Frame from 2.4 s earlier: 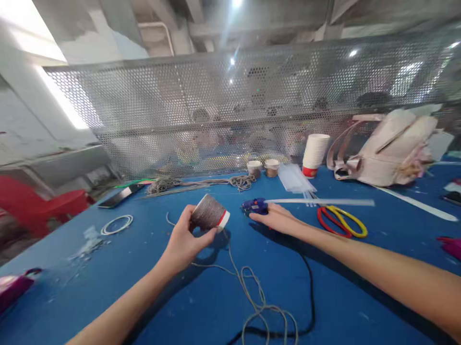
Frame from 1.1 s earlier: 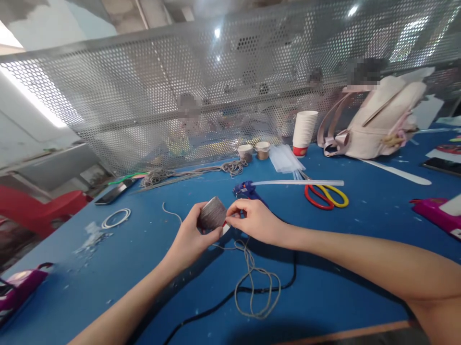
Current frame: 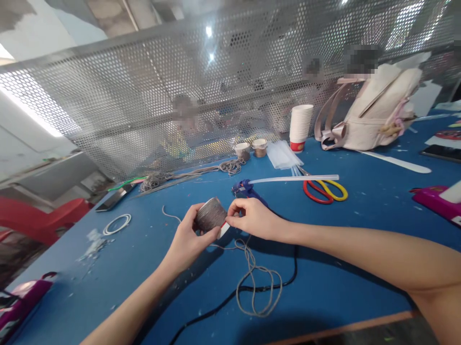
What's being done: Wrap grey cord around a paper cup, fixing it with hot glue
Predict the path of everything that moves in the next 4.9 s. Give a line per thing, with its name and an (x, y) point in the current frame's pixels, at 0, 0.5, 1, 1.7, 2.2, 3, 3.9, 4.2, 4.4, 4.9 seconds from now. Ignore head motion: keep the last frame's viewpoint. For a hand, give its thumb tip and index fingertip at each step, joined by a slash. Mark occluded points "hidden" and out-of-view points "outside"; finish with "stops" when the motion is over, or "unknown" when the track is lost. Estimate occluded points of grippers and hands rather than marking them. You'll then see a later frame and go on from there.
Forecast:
cord-wrapped paper cup: (212, 217) (211, 216) (210, 217) (207, 216) (218, 214) (211, 213) (211, 215) (206, 211) (201, 207) (198, 203)
long grey cord: (253, 271) (252, 271) (252, 270) (251, 271) (252, 272) (255, 271) (254, 271) (254, 270) (216, 249) (248, 270)
left hand: (219, 227)/(212, 210) (217, 226)/(210, 208) (218, 225)/(209, 218) (213, 225)/(203, 219) (204, 216)/(207, 204) (217, 225)/(207, 205) (216, 227)/(208, 210) (212, 222)/(200, 207) (206, 217)/(191, 203) (206, 214)/(188, 199)
right hand: (228, 220)/(230, 222) (229, 218)/(231, 221) (227, 221)/(229, 224) (217, 220)/(222, 211) (221, 232)/(221, 208) (227, 222)/(226, 226) (225, 223)/(229, 225) (222, 225)/(226, 230) (218, 299)/(221, 296) (252, 208)/(266, 218)

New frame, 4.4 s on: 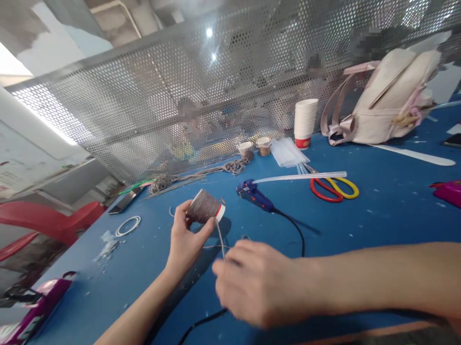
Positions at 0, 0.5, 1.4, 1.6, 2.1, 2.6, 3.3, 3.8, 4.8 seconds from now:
blue hot glue gun: (253, 194) (252, 192) (247, 203) (245, 211) (243, 213) (243, 213) (246, 204) (245, 208) (242, 216)
long grey cord: (223, 249) (254, 271) stops
right hand: (225, 300)/(228, 297) (258, 208)/(272, 217) (243, 214)/(254, 221) (240, 221)/(248, 225) (242, 224)/(249, 227) (242, 223)/(249, 225) (243, 216)/(256, 222) (242, 219)/(254, 226) (240, 227)/(250, 230)

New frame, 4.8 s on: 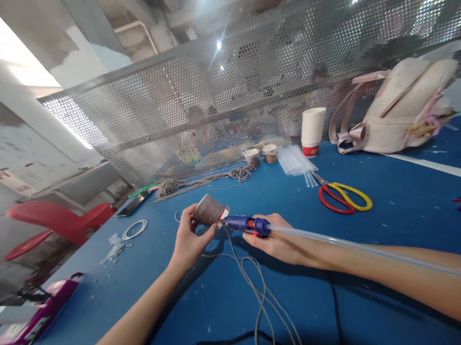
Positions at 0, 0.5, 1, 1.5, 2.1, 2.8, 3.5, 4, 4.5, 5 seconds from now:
cord-wrapped paper cup: (210, 211) (208, 211) (214, 213) (222, 220) (225, 226) (226, 229) (225, 230) (225, 233) (229, 236) (231, 230)
blue hot glue gun: (249, 225) (256, 200) (261, 204) stops
long grey cord: (259, 284) (259, 284) (259, 284) (267, 292) (271, 289) (272, 288) (272, 287) (272, 287) (273, 294) (273, 292)
left hand: (216, 224)/(202, 207) (214, 221)/(201, 206) (219, 226)/(205, 208) (224, 237)/(212, 218) (230, 240)/(221, 218) (231, 242)/(219, 225) (230, 243)/(217, 227) (215, 237)/(211, 228) (214, 231)/(221, 227) (228, 245)/(225, 219)
right hand: (246, 236)/(255, 240) (251, 207)/(254, 217) (261, 213)/(277, 214) (228, 245)/(229, 236) (243, 236)/(243, 239) (243, 240)/(247, 240) (241, 242)/(249, 242) (240, 240)/(247, 241) (233, 264)/(234, 232) (238, 254)/(237, 226)

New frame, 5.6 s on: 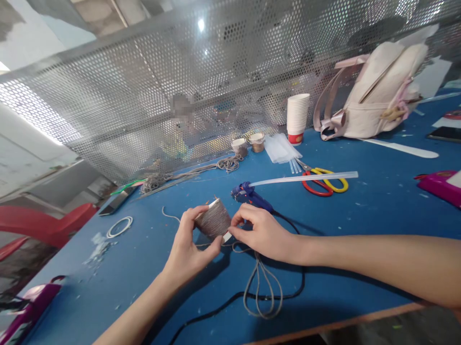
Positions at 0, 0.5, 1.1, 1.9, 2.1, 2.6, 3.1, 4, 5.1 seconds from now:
cord-wrapped paper cup: (214, 220) (212, 222) (195, 207) (199, 211) (197, 209) (199, 209) (199, 209) stops
blue hot glue gun: (247, 194) (247, 194) (247, 194) (249, 196) (250, 211) (246, 220) (245, 226) (248, 223) (248, 217)
left hand: (215, 234)/(208, 209) (217, 233)/(206, 211) (201, 216)/(185, 204) (203, 221)/(188, 214) (204, 220)/(188, 214) (205, 220)/(191, 217) (205, 221)/(191, 218) (206, 223)/(192, 216) (204, 225)/(188, 216)
right hand: (231, 229)/(234, 232) (229, 232)/(233, 234) (240, 248)/(240, 245) (251, 208)/(248, 206) (248, 223)/(256, 224) (244, 231)/(253, 234) (246, 234)/(248, 233) (248, 231)/(252, 232) (245, 229)/(255, 230)

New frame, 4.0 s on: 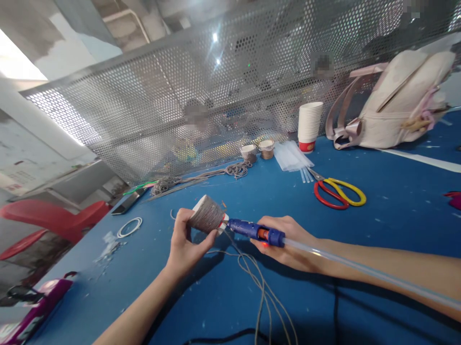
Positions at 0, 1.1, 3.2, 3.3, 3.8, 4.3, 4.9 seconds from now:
cord-wrapped paper cup: (207, 216) (206, 217) hidden (210, 217) (215, 219) (218, 222) (217, 223)
blue hot glue gun: (257, 232) (258, 227) (252, 196) stops
long grey cord: (262, 285) (262, 285) (261, 273) (264, 274) stops
right hand: (256, 241)/(261, 242) (254, 238)/(264, 241) (219, 253)/(229, 239) (226, 244)/(231, 242) (234, 237)/(235, 242) (234, 233)/(238, 235) (234, 233)/(239, 234)

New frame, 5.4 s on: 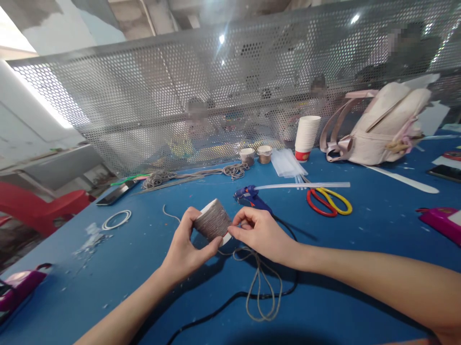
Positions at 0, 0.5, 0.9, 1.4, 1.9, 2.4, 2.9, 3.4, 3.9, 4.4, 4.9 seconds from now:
cord-wrapped paper cup: (213, 221) (212, 222) (211, 222) (213, 225) (224, 215) (220, 219) (215, 218) (219, 223) (218, 226) (206, 214) (181, 198)
long grey cord: (259, 271) (259, 272) (259, 271) (260, 272) (259, 272) (259, 273) (260, 273) (259, 274) (259, 275) (259, 274) (245, 266)
left hand: (216, 234)/(205, 228) (215, 234)/(204, 226) (214, 232)/(204, 225) (205, 236)/(201, 230) (208, 226)/(215, 206) (220, 231)/(213, 215) (215, 230)/(210, 212) (218, 236)/(214, 216) (221, 237)/(210, 220) (207, 227)/(192, 214) (189, 206)/(168, 200)
right hand: (229, 232)/(236, 232) (230, 227)/(236, 229) (228, 224)/(235, 228) (228, 229)/(229, 223) (229, 230)/(231, 212) (229, 231)/(226, 216) (231, 234)/(231, 226) (233, 230)/(237, 237) (231, 235)/(237, 240) (232, 233)/(231, 234) (239, 234)/(237, 238)

